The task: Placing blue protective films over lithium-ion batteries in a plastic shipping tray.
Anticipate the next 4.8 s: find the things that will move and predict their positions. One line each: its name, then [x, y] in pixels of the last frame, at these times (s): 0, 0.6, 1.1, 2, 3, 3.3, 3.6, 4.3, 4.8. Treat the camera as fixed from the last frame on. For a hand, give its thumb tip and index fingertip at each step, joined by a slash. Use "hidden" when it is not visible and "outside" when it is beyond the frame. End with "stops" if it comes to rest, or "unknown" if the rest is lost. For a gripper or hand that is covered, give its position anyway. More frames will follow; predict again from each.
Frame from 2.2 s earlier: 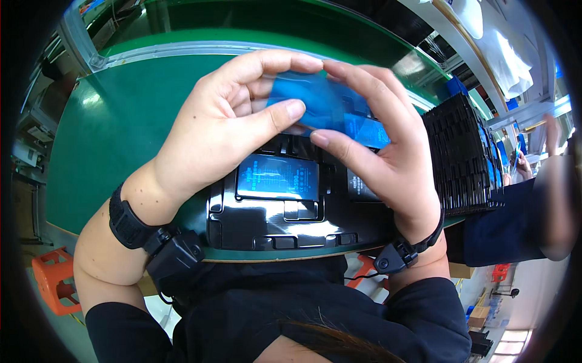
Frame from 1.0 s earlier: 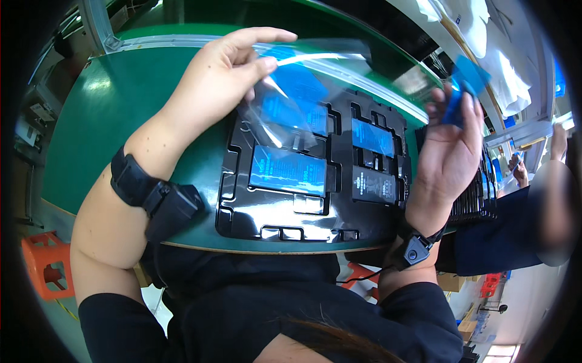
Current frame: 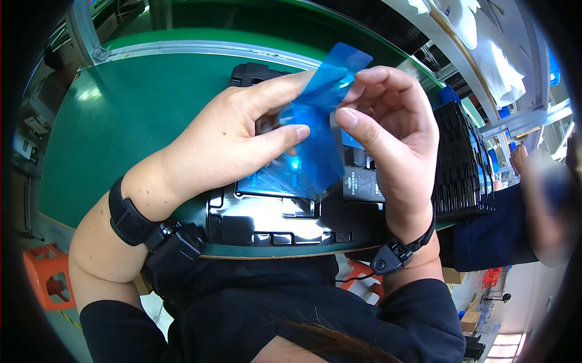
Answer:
blue protective film: [335, 77] [364, 115] [312, 120] [336, 49] [366, 176] [361, 178] stops
blue protective film: [316, 150] [314, 156] [325, 182] [318, 154] [298, 115] [299, 116] stops
clear plastic backing sheet: [305, 156] [303, 161] [313, 178] [309, 146] [290, 125] [292, 126] stops
left hand: [306, 134]/[329, 86] [301, 140]/[320, 115] [306, 175]/[312, 150] [310, 120]/[305, 129] [276, 77]/[284, 80] [278, 79]/[286, 82] unknown
right hand: [346, 115]/[358, 76] [385, 100]/[377, 81] [326, 131]/[331, 108] [378, 97]/[371, 82] [380, 167]/[382, 170] [374, 169]/[380, 172] [375, 171]/[380, 173] [371, 172]/[379, 172] [417, 172]/[423, 149]

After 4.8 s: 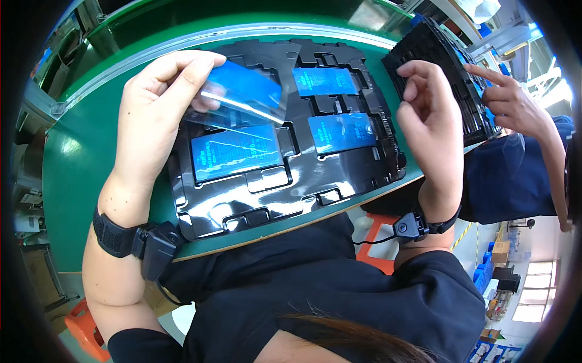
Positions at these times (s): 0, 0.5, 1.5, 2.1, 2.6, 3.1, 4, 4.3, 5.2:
blue protective film: [341, 132] [341, 132] [447, 81] [504, 104] [504, 104] [500, 100] stops
blue protective film: [244, 87] [243, 87] [187, 31] [214, 61] [214, 64] [222, 67] [228, 71] stops
clear plastic backing sheet: [241, 98] [240, 99] [192, 26] [216, 68] [216, 70] [222, 73] [229, 79] stops
black plastic battery tray: [287, 122] [287, 122] [395, 36] [488, 78] [488, 73] [484, 71] [482, 70] [484, 68] [478, 67]
left hand: [205, 58]/[220, 59] [204, 60]/[218, 60] [135, 43]/[154, 40] [167, 49]/[184, 49] [172, 53]/[184, 52] [183, 60]/[190, 55] [191, 62]/[199, 57] stops
right hand: [402, 106]/[401, 78] [376, 121]/[389, 113] [484, 113]/[476, 84] [507, 132]/[507, 129] [475, 107]/[483, 102] [473, 105]/[480, 104] [475, 107]/[487, 105] [484, 104]/[490, 103] [465, 99]/[479, 99]

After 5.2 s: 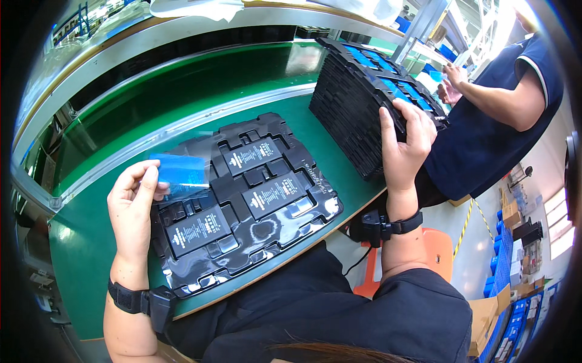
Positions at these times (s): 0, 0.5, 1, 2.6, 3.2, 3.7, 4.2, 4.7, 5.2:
blue protective film: [180, 170] [180, 170] [180, 172] [169, 173] [168, 176] [180, 176] [175, 162] [186, 179] [172, 160]
clear plastic backing sheet: [183, 174] [183, 174] [182, 178] [171, 180] [171, 182] [182, 181] [178, 164] [187, 182] [178, 188]
black plastic battery tray: [387, 75] [391, 74] [391, 76] [399, 80] [394, 85] stops
left hand: [152, 170]/[157, 163] [152, 170]/[158, 164] [152, 171]/[157, 164] [143, 169]/[147, 164] [140, 172]/[144, 167] [151, 175]/[153, 165] [162, 172]/[151, 138] [166, 171]/[165, 148] [157, 162]/[152, 189]
right hand: [385, 112]/[398, 105] [394, 110]/[407, 106] [409, 115]/[422, 109] [443, 102]/[438, 101] [444, 105]/[439, 102] [456, 89]/[462, 82] [183, 175]/[155, 118] [188, 171]/[172, 148] [188, 157]/[185, 147]

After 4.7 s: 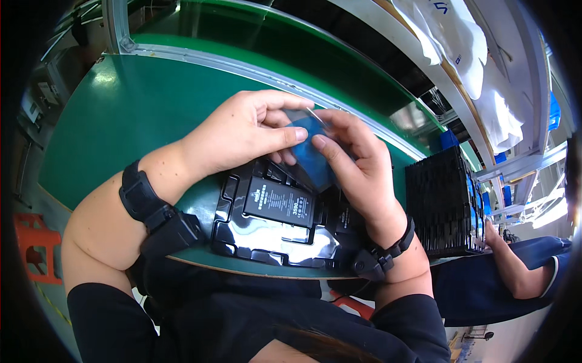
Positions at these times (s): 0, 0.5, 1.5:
blue protective film: [310, 150] [316, 125] [327, 108]
clear plastic backing sheet: [307, 152] [299, 151] [293, 141]
left hand: [303, 127]/[309, 106] [303, 113]/[272, 129] [297, 111]/[254, 121]
right hand: [317, 145]/[321, 114] [332, 136]/[334, 125] [336, 127]/[328, 119]

